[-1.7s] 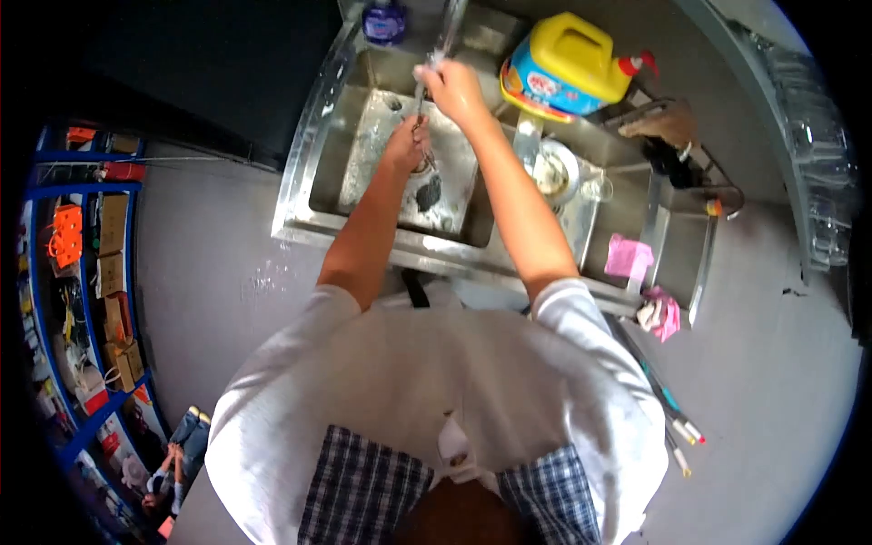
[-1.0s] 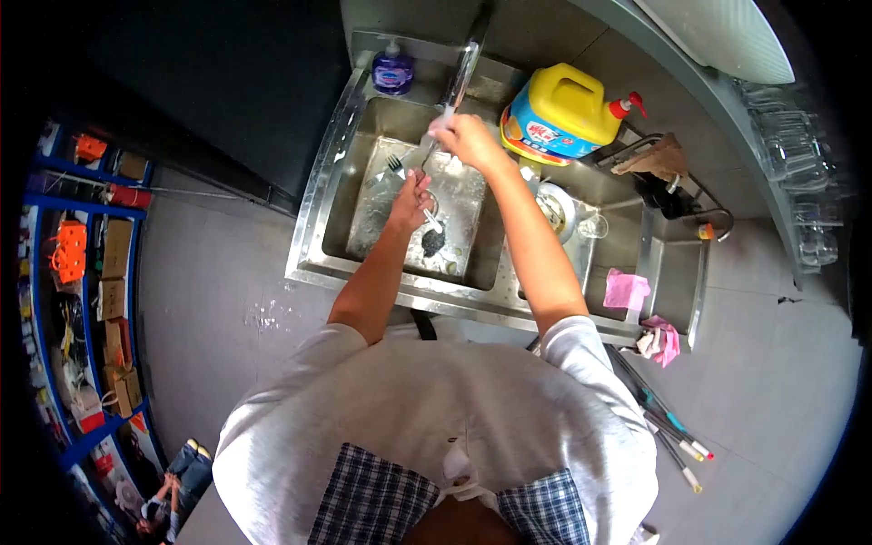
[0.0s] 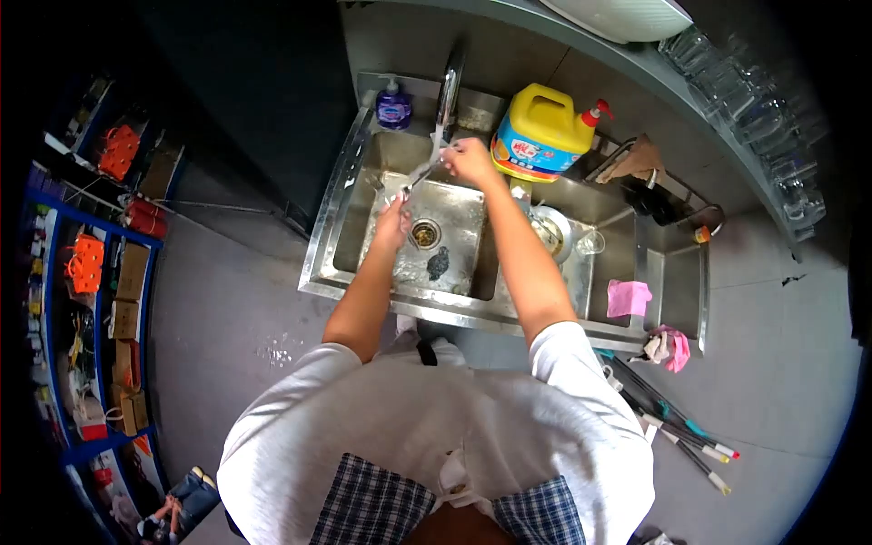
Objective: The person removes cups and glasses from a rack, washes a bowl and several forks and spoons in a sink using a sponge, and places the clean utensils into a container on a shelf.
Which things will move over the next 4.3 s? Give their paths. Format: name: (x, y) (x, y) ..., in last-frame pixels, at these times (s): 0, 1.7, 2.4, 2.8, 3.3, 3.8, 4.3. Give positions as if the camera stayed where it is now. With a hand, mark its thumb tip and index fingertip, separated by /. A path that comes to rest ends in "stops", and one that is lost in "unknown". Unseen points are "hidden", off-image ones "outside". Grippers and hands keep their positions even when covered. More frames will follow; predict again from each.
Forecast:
metal fork: (390, 206) (370, 224) (411, 212) (434, 206) (443, 198) (442, 189) hidden
yellow and green sponge: (520, 202) (520, 202) (520, 202) (526, 262) (536, 248) (547, 231) (476, 167)
left hand: (399, 192)/(404, 196) (375, 207)/(383, 211) unknown

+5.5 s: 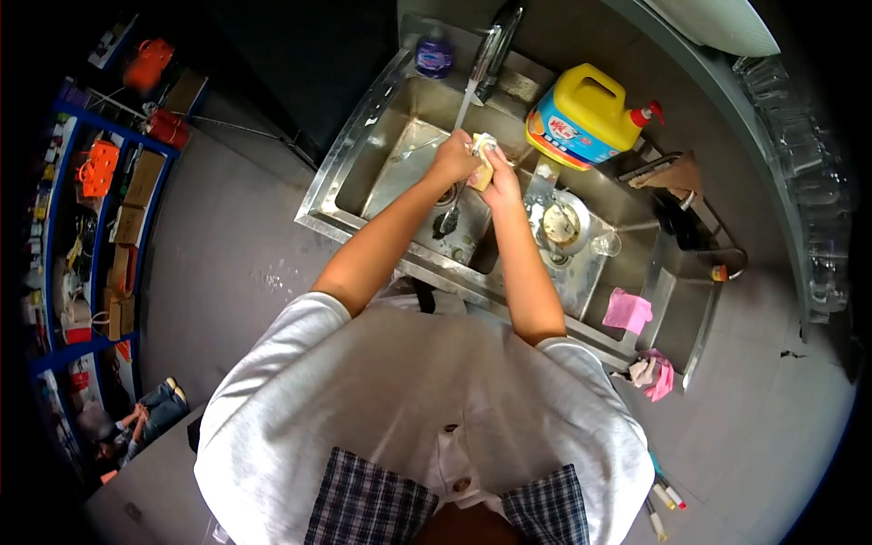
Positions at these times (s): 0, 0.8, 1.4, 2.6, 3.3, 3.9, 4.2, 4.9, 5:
metal fork: (456, 195) (470, 172) (478, 202) (450, 163) (453, 171) (462, 155) (452, 148) (448, 131) (447, 136)
yellow and green sponge: (481, 162) (511, 165) (476, 188) (483, 186) (486, 201) (527, 224) (523, 166) stops
left hand: (482, 160)/(468, 141) (475, 179)/(475, 201) (471, 145)/(458, 152) (420, 144)/(420, 155) (426, 153)/(428, 161) (443, 133)/(437, 143) (457, 121)/(452, 126) (458, 110)/(461, 103) (458, 113)/(461, 107)
right hand: (492, 147)/(482, 140) (531, 145)/(518, 141) (475, 162)/(471, 150) (483, 180)/(487, 174) (485, 193)/(486, 182) (524, 199)/(543, 185) (454, 147)/(453, 142) (444, 115)/(442, 120) (444, 116)/(442, 119)

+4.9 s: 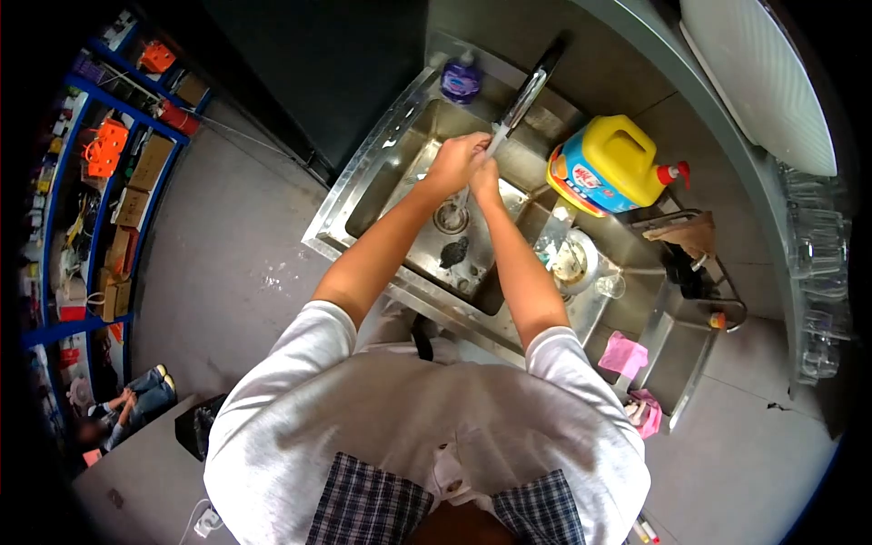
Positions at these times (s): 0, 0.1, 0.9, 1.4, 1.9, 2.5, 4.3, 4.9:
metal fork: (471, 172) (470, 177) (472, 177) (487, 170) (482, 165) (481, 170) (646, 367) hidden
left hand: (486, 153)/(489, 145) (485, 156)/(488, 149) (489, 152)/(487, 152) (498, 156)/(495, 149) (498, 151)/(490, 146) (494, 163)/(491, 163) (403, 296)/(402, 278) (359, 239)/(366, 225)
right hand: (468, 152)/(465, 156) (468, 154)/(465, 155) (467, 184)/(467, 188) (475, 182)/(477, 185) (467, 178)/(474, 183) (470, 178)/(470, 186) (636, 384)/(632, 381) unknown

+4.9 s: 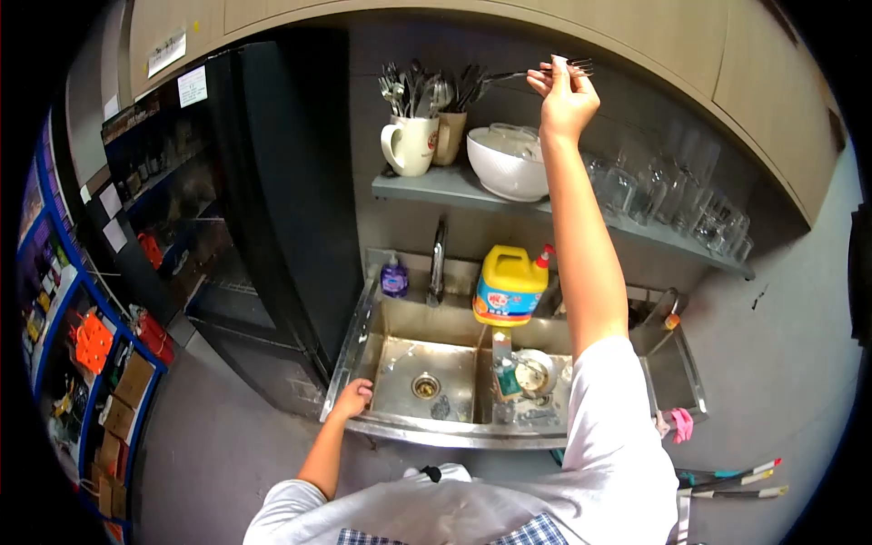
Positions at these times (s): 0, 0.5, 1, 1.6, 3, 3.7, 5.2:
metal fork: (541, 72) (475, 81) hidden hidden hidden hidden hidden
yellow and green sponge: (507, 380) (507, 380) (507, 380) (507, 380) (507, 380) (456, 329) (454, 334)
metal table knife: hidden hidden hidden (535, 409) (471, 341) (444, 335) (432, 304)
left hand: (368, 397)/(370, 387) (328, 396)/(329, 387) unknown
right hand: (560, 63)/(552, 63) (479, 52)/(484, 51) unknown

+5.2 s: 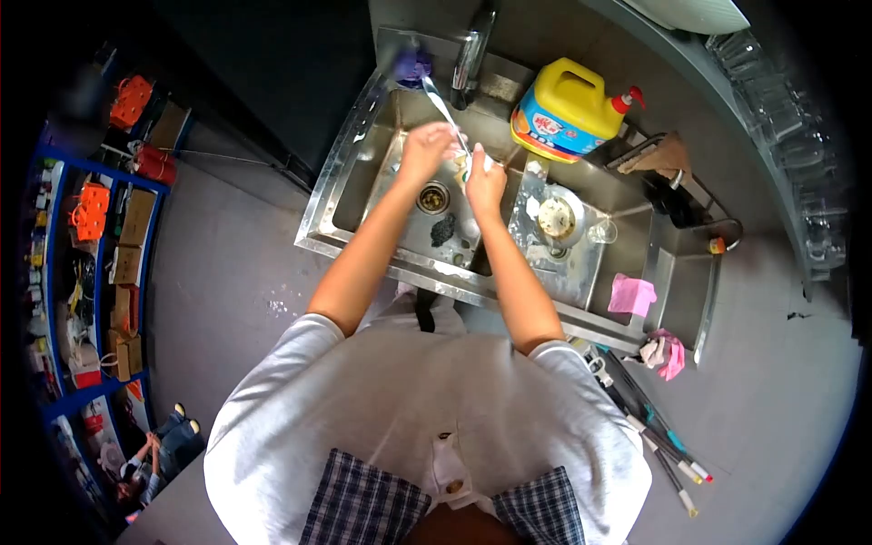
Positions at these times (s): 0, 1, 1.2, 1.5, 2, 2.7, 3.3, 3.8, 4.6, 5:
yellow and green sponge: (469, 168) (475, 167) (484, 147) (525, 204) (498, 213) (465, 226) stops
metal table knife: (448, 116) (477, 157) (467, 173) (443, 183) (445, 161) (439, 137) (441, 129) (443, 139) stops
chrome faucet lever: (459, 99) (459, 99) (459, 99) (459, 99) (476, 88) hidden hidden hidden hidden hidden
left hand: (449, 131)/(453, 129) (462, 179)/(462, 189) (461, 188)/(460, 202) (446, 183)/(451, 182) (452, 140)/(456, 142) (438, 120)/(447, 121) (448, 117)/(443, 117) (445, 116)/(440, 119) (443, 103)/(438, 109) (453, 123)/(447, 128)
right hand: (480, 148)/(471, 167) (473, 162)/(473, 159) (484, 144)/(483, 139) (522, 201)/(532, 198) (462, 94)/(470, 88) (445, 163)/(440, 172) (433, 132)/(433, 136) (442, 150)/(442, 157) (442, 149)/(443, 155) (435, 139)/(433, 143)

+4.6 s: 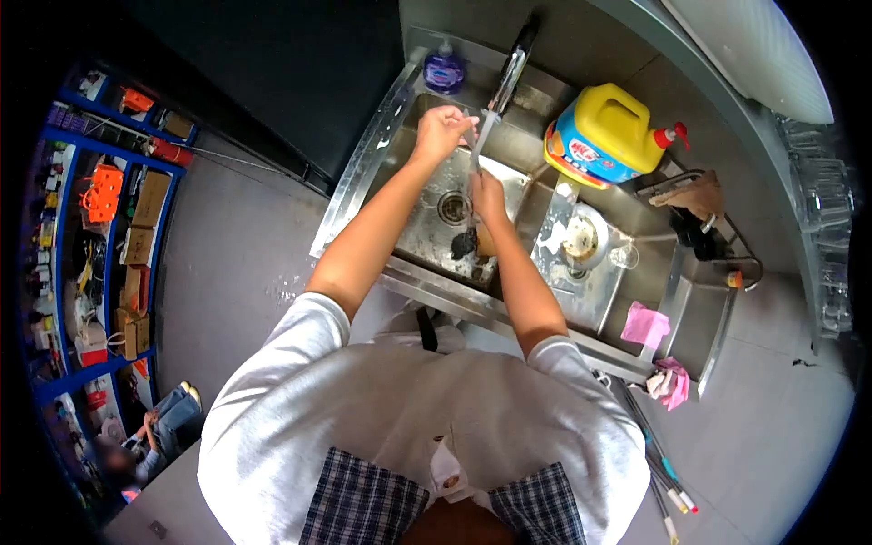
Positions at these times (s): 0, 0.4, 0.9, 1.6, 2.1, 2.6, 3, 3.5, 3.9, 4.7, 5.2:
metal table knife: (474, 154) (473, 159) (478, 164) (438, 156) (513, 205) (660, 308) hidden hidden hidden hidden hidden
left hand: (478, 124)/(471, 130) (487, 148)/(480, 153) (476, 139)/(468, 142) (425, 133)/(418, 143) (441, 162)/(455, 165) (407, 242)/(412, 241) (382, 230)/(388, 227) (351, 221)/(356, 219) (348, 224)/(354, 224) (484, 240)/(478, 228) (480, 246)/(474, 221)
right hand: (472, 170)/(472, 174) (464, 158)/(462, 160) (474, 184)/(480, 188) (483, 121)/(483, 122) (526, 227)/(525, 241) (616, 307)/(613, 308) unknown

